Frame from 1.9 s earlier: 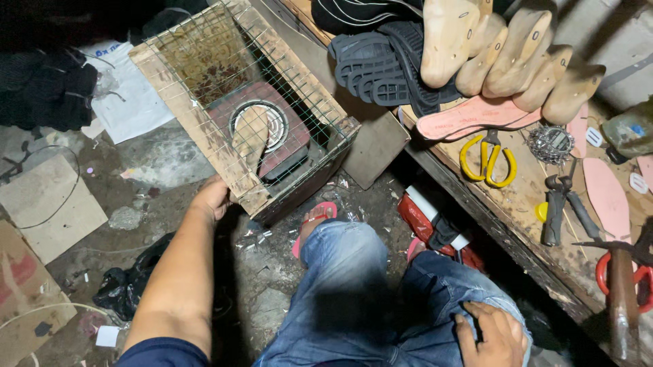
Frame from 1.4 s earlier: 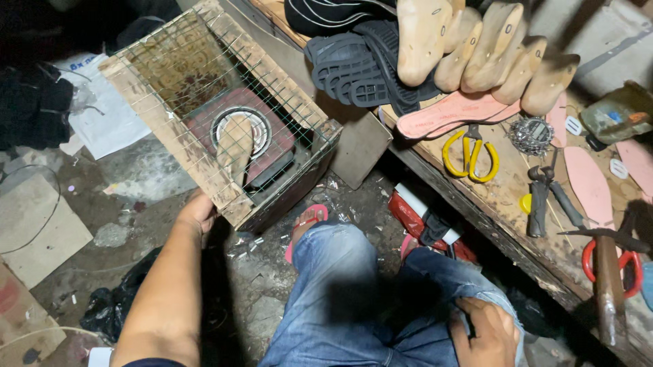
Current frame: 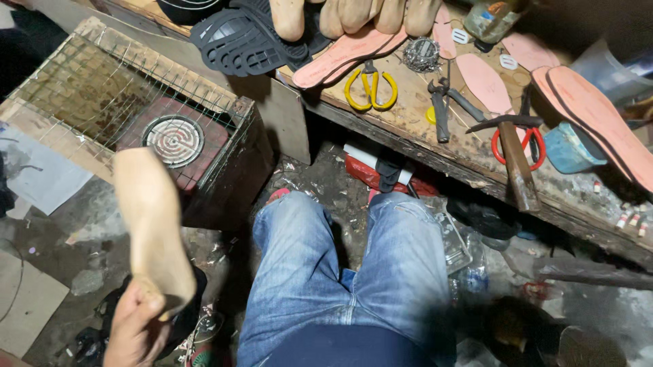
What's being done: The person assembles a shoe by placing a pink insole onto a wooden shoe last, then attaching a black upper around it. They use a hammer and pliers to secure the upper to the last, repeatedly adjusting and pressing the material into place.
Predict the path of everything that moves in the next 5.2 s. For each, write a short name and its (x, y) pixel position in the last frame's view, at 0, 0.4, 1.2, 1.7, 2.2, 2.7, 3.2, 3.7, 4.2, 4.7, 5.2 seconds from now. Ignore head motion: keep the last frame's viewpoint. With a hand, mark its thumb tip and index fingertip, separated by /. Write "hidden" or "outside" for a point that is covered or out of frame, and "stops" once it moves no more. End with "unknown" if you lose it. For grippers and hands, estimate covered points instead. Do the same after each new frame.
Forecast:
wooden shoe last with pink insole: (153, 229) (343, 237) (353, 230) (341, 228) stops
black shoe upper with brown trim: hidden hidden hidden (336, 162) (337, 223) (17, 224) (160, 165) (166, 153) (151, 157) (145, 138) (149, 135)
left hand: (154, 298)/(167, 266) (297, 281)/(328, 236) (287, 232)/(282, 203) (282, 246)/(304, 218) (304, 279)/(261, 214) (24, 266)/(26, 271) (134, 181)/(150, 189) (151, 172)/(159, 175) (147, 171)/(155, 177) (124, 162)/(145, 157) (125, 153)/(142, 149)
right hand: (509, 311)/(508, 301) (550, 320)/(557, 317) unknown

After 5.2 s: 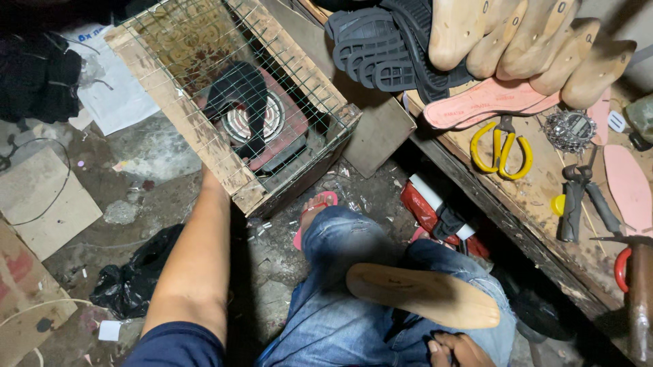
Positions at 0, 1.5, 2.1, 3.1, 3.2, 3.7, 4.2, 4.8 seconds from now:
wooden shoe last with pink insole: (423, 296) (423, 296) (423, 296) (406, 285) (404, 286) (429, 307) stops
black shoe upper with brown trim: (239, 105) (136, 175) (444, 306) (422, 292) (421, 293) (445, 314) stops
left hand: (211, 118)/(226, 116) (148, 215)/(145, 210) (362, 311)/(365, 274) (348, 264)/(339, 257) (346, 267)/(339, 254) (375, 283)/(376, 276) (375, 283)/(373, 271) (374, 283)/(379, 273)
right hand: (432, 342)/(438, 336) (440, 352)/(438, 339) (516, 327)/(513, 310) (490, 307)/(490, 307) (487, 305)/(488, 307) (512, 332)/(512, 333) stops

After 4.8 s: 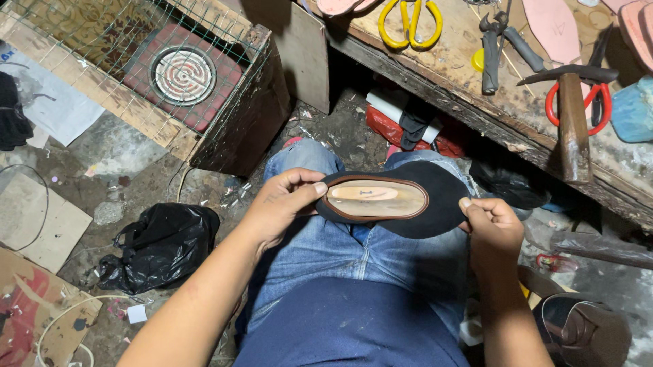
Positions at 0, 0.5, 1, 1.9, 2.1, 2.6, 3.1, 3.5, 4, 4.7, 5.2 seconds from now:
wooden shoe last with pink insole: (386, 200) (383, 200) (384, 202) (391, 247) (388, 245) (350, 180) (319, 171) (310, 167) (308, 172) (305, 162) (358, 183)
black shoe upper with brown trim: (396, 200) (396, 200) (396, 201) (395, 200) (392, 199) (345, 168) (321, 174) (315, 170) (318, 173) (300, 147) (357, 161)
left hand: (320, 187)/(327, 179) (315, 190)/(315, 180) (316, 193)/(308, 181) (424, 148)/(407, 128) (418, 138)/(398, 127) (333, 85)/(338, 99) (295, 109)/(304, 116) (275, 114)/(287, 118) (278, 116)/(298, 118) (310, 140)/(287, 132) (398, 232)/(383, 190)
right hand: (466, 202)/(468, 204) (469, 202)/(469, 205) (472, 202)/(470, 204) (420, 103)/(426, 88) (410, 105)/(403, 91) (402, 123)/(390, 119) (375, 210)/(359, 208) (366, 220)/(362, 217) (365, 223)/(365, 223) (358, 180)/(358, 135) (399, 176)/(430, 135)

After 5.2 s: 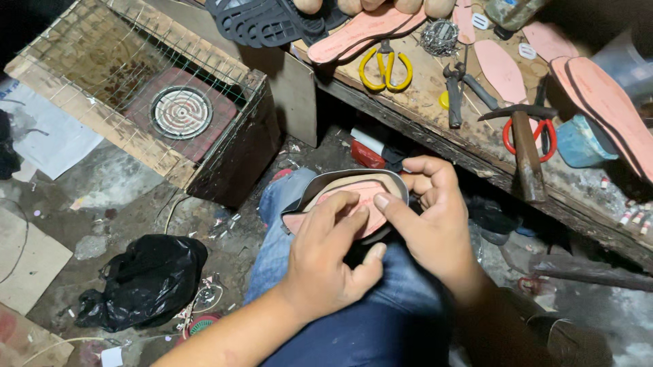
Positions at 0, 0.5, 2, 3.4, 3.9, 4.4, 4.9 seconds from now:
wooden shoe last with pink insole: (347, 202) (375, 252) (317, 187) (346, 230) (343, 194) (311, 182) (301, 178)
black shoe upper with brown trim: (345, 186) (375, 237) (314, 162) (351, 247) (353, 178) (315, 155) (300, 138)
grey-handled metal pincers: (462, 91) (462, 91) (531, 117) (456, 306) (383, 210) (347, 183) (320, 168)
left hand: (383, 247)/(369, 209) (387, 232)/(388, 205) (321, 186)/(318, 150) (402, 289)/(425, 259) (356, 194)/(359, 159) (311, 172)/(318, 135) (286, 137)/(299, 122)
right hand: (383, 199)/(407, 164) (391, 221)/(392, 183) (494, 153)/(491, 122) (462, 344)/(455, 323) (367, 223)/(379, 201) (343, 199)/(355, 180) (311, 173)/(328, 160)

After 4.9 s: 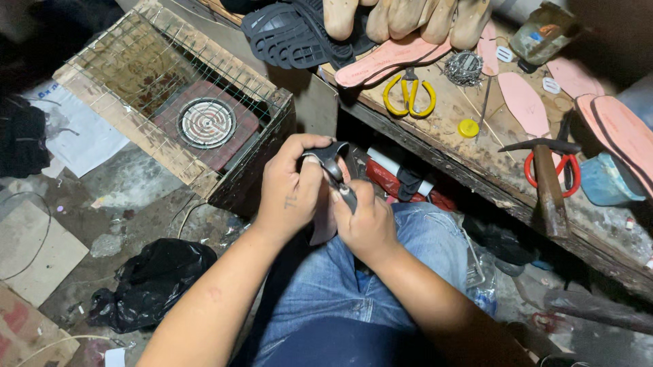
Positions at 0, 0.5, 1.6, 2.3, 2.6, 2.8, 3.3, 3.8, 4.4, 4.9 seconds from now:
wooden shoe last with pink insole: (323, 199) (324, 214) (321, 220) (324, 215) (323, 215) (333, 219) (353, 225) (360, 267) (362, 268) (430, 210)
black shoe upper with brown trim: (324, 160) (325, 180) (312, 204) (314, 195) (316, 187) (324, 189) (353, 209) (375, 276) (377, 277) (430, 178)
grey-handled metal pincers: (343, 191) (344, 224) (333, 245) (344, 247) (408, 299) (414, 321) (431, 332) stops
wooden-handled hammer: (548, 181) (548, 181) (548, 181) (548, 181) (548, 181) (548, 181) (545, 173) (492, 269) (468, 276) (538, 175)
left hand: (312, 158)/(325, 145) (309, 196)/(320, 167) (299, 212)/(295, 194) (306, 199)/(300, 185) (295, 195)/(292, 175) (313, 200)/(309, 179) (353, 234)/(345, 191) (403, 251)/(401, 250) (404, 250)/(401, 248) (422, 207)/(425, 162)
right hand: (332, 193)/(349, 182) (355, 251)/(364, 222) (342, 272)/(345, 240) (363, 282)/(358, 241) (418, 318)/(415, 304) (434, 348)/(433, 331) (530, 202)/(553, 204) (470, 297)/(481, 293) (452, 298)/(465, 288) (525, 189)/(525, 193)

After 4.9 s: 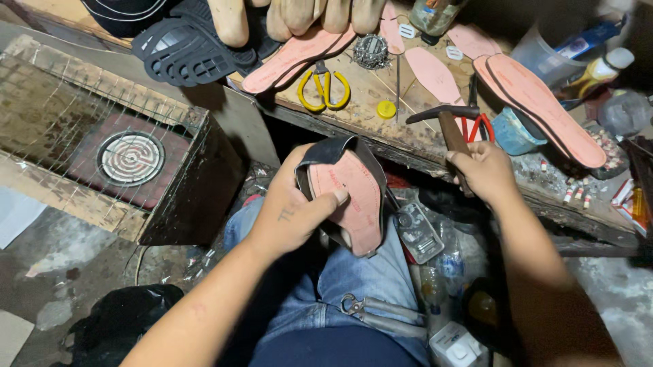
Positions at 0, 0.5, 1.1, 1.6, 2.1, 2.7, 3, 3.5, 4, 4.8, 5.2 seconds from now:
wooden shoe last with pink insole: (349, 199) (334, 204) (364, 229) (363, 231) (308, 216) (294, 229) (304, 231) (296, 232) (301, 231) (309, 230) (288, 235)
black shoe upper with brown trim: (342, 168) (317, 175) (357, 257) (357, 259) (305, 208) (300, 233) (314, 244) (298, 221) (304, 225) (308, 220) (280, 219)
grey-handled metal pincers: (377, 312) (377, 312) (400, 298) (407, 306) (313, 232) (312, 271) (316, 284) (299, 256) (300, 261) (293, 250) (307, 255)
left hand: (340, 198)/(334, 153) (329, 194)/(314, 170) (351, 282)/(369, 247) (358, 282)/(366, 245) (280, 230)/(277, 208) (261, 273)/(267, 249) (264, 291)/(276, 268) (266, 253)/(266, 232) (269, 260)/(273, 230) (272, 260)/(275, 222) (252, 250)/(246, 213)
right hand: (448, 154)/(451, 157) (391, 271)/(402, 254) (407, 327)/(380, 292) (394, 311)/(385, 300) (310, 247)/(318, 223) (313, 290)/(308, 258) (322, 302)/(322, 269) (296, 267)/(304, 248) (309, 284)/(319, 268) (300, 267)/(306, 247) (306, 269)/(311, 248)

